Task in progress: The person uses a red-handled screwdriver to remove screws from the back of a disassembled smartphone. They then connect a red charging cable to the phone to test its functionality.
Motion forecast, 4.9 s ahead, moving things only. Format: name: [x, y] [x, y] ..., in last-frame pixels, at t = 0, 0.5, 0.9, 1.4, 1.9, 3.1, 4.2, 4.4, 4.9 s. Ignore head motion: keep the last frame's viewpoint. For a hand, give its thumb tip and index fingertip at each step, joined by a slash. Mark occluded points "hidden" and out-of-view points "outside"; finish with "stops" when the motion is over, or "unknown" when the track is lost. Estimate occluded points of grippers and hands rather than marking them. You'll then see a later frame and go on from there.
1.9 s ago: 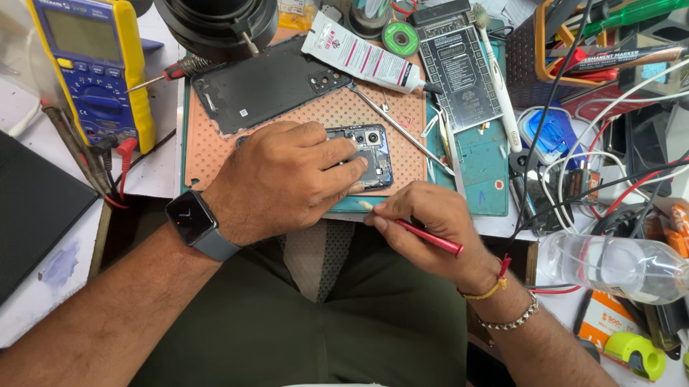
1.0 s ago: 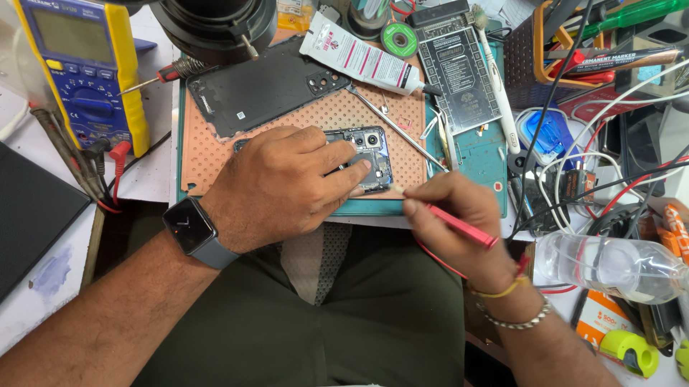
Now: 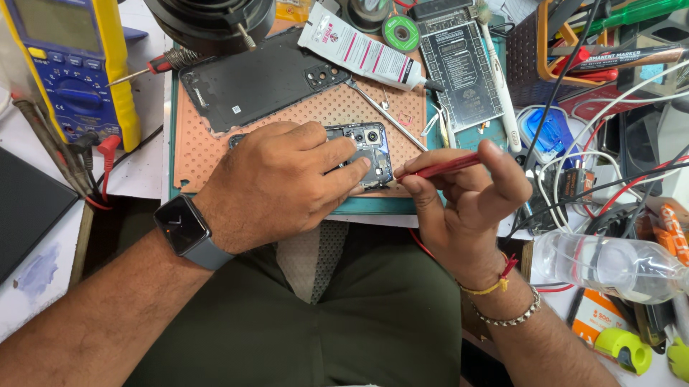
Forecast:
red-handled screwdriver: [439, 169] [422, 174] [422, 159] [429, 167] [426, 166] [432, 167] [384, 188] [382, 198] [384, 202]
left hand: [351, 190]/[359, 162] [352, 190]/[360, 161] [347, 189]/[357, 161] [343, 183]/[356, 159] [340, 182]/[359, 157] [346, 177]/[361, 150] [344, 173]/[350, 151] [348, 173]/[342, 159] [355, 179]/[353, 156]
right hand: [411, 177]/[477, 145] [395, 178]/[456, 158] [404, 174]/[454, 129] [400, 176]/[471, 153] [403, 180]/[467, 139] [400, 177]/[468, 153] [393, 180]/[374, 149] stops

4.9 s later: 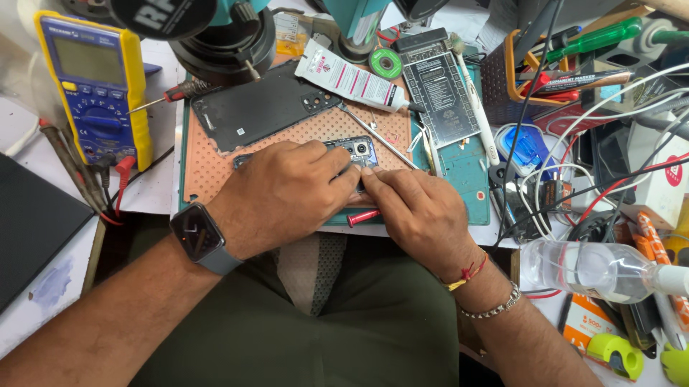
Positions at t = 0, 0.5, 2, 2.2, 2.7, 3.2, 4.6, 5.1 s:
red-handled screwdriver: [375, 214] [391, 207] [382, 222] [380, 223] [381, 226] [392, 214] [394, 145] [392, 147]
left hand: [348, 194]/[346, 174] [344, 192]/[353, 169] [352, 194]/[352, 169] [349, 188]/[349, 169] [343, 190]/[346, 166] [340, 189]/[325, 186] [333, 183]/[320, 186] [337, 188]/[324, 186]
right hand: [383, 192]/[364, 171] [366, 202]/[374, 172] [367, 195]/[366, 174] [365, 194]/[365, 176] [378, 192]/[364, 173] [371, 194]/[378, 181] [375, 156]/[379, 145] [373, 157]/[381, 154]

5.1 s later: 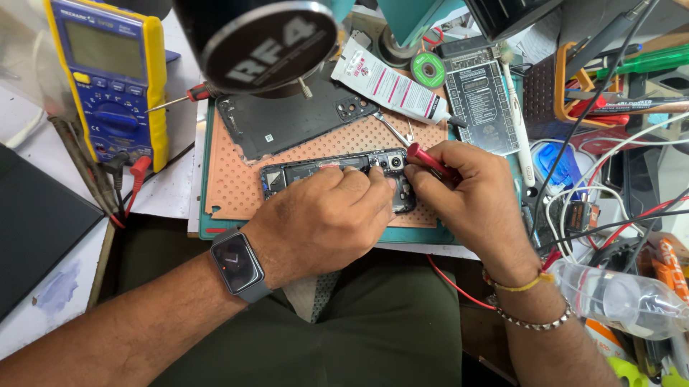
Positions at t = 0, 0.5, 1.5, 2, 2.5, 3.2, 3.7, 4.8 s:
red-handled screwdriver: [435, 164] [431, 169] [469, 157] [455, 156] [452, 145] [457, 142] [460, 149] [458, 154]
left hand: [377, 208]/[361, 203] [376, 209]/[360, 204] [378, 207]/[361, 204] [376, 207]/[358, 206] [384, 209]/[376, 188] [378, 209]/[372, 197] [375, 212]/[378, 195] [387, 215]/[367, 188]
right hand: [412, 173]/[420, 169] [422, 174]/[423, 165] [433, 162]/[510, 138] [421, 165]/[492, 134] [431, 162]/[493, 122] [438, 155]/[500, 120] [432, 156]/[507, 125] [423, 165]/[503, 130]

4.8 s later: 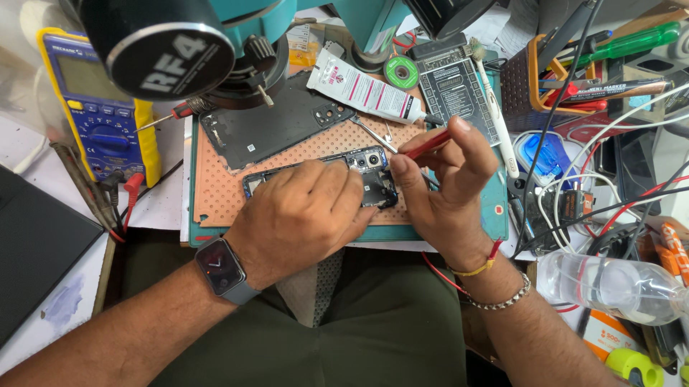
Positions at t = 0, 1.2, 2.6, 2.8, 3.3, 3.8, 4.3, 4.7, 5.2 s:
red-handled screwdriver: [424, 147] [453, 130] [399, 230] [395, 237] [392, 246] [389, 245] [394, 243] [395, 245] [401, 244]
opened smartphone without back cover: [321, 187] [324, 191] [323, 186] [328, 188] [334, 190] stops
left hand: [367, 211]/[344, 188] [365, 218]/[352, 184] [372, 211]/[358, 175] [357, 202]/[341, 166] [349, 185]/[353, 175] [354, 183]/[361, 179] [347, 184]/[357, 177] [350, 184]/[362, 174] [370, 168]/[355, 188]
right hand: [398, 162]/[458, 120] [435, 137]/[493, 89] [399, 212]/[395, 203] [384, 211]/[399, 211] [382, 215]/[409, 227] [384, 221]/[408, 227] stops

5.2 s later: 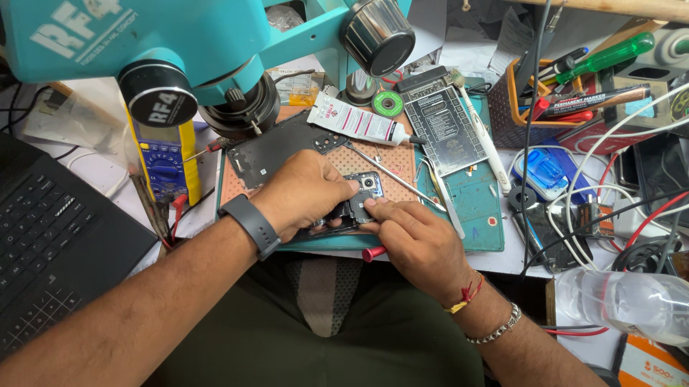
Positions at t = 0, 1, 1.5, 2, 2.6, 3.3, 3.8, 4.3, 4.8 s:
red-handled screwdriver: [379, 250] [394, 234] [457, 135] [401, 148] [376, 152] [388, 142] [397, 137] [396, 144] [391, 146]
left hand: [356, 187]/[344, 205] [358, 196]/[344, 190] [355, 196]/[342, 194] [355, 199]/[344, 193] [356, 201]/[344, 195] [355, 200]/[344, 191] stops
right hand: [366, 232]/[386, 232] [373, 230]/[390, 227] [437, 136]/[436, 146] [382, 160]/[414, 116] [363, 167]/[388, 132] [369, 158]/[407, 116] [383, 158]/[424, 110] [380, 165]/[412, 124] [379, 169]/[404, 122]

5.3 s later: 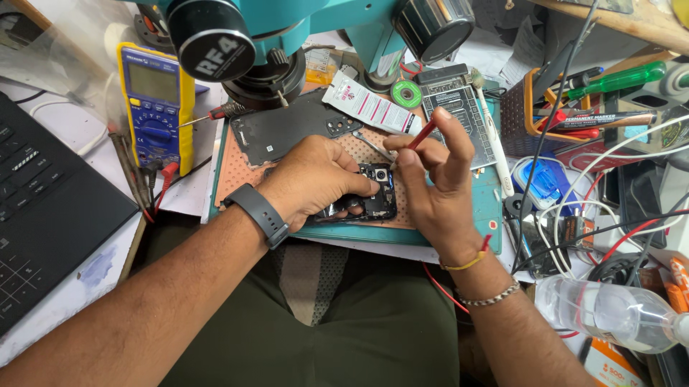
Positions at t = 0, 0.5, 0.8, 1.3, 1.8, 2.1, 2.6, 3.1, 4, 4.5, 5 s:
red-handled screwdriver: [419, 138] [423, 143] [422, 143] [416, 138] [422, 140] [425, 138] [427, 137] [426, 138] [426, 141] [427, 143] [446, 128]
opened smartphone without back cover: [331, 193] [328, 194] [329, 194] [329, 194] [330, 192] [333, 191] [331, 193] [328, 193] [329, 193] [328, 195] [315, 207]
left hand: [376, 186]/[362, 184] [375, 186]/[363, 183] [371, 182]/[360, 180] [373, 183]/[359, 178] [372, 185]/[357, 177] [357, 190]/[347, 172] [331, 245]/[328, 178] [319, 240]/[325, 174] [318, 239]/[321, 173] [317, 241]/[318, 180] [308, 243]/[300, 177]
right hand: [402, 158]/[441, 113] [401, 151]/[447, 114] [397, 157]/[445, 117] [409, 161]/[442, 118] [409, 153]/[447, 117] [412, 152]/[451, 115] [416, 152]/[455, 113] [413, 153]/[453, 118] [411, 153]/[453, 120] [413, 156]/[454, 127] [435, 142]/[442, 111]

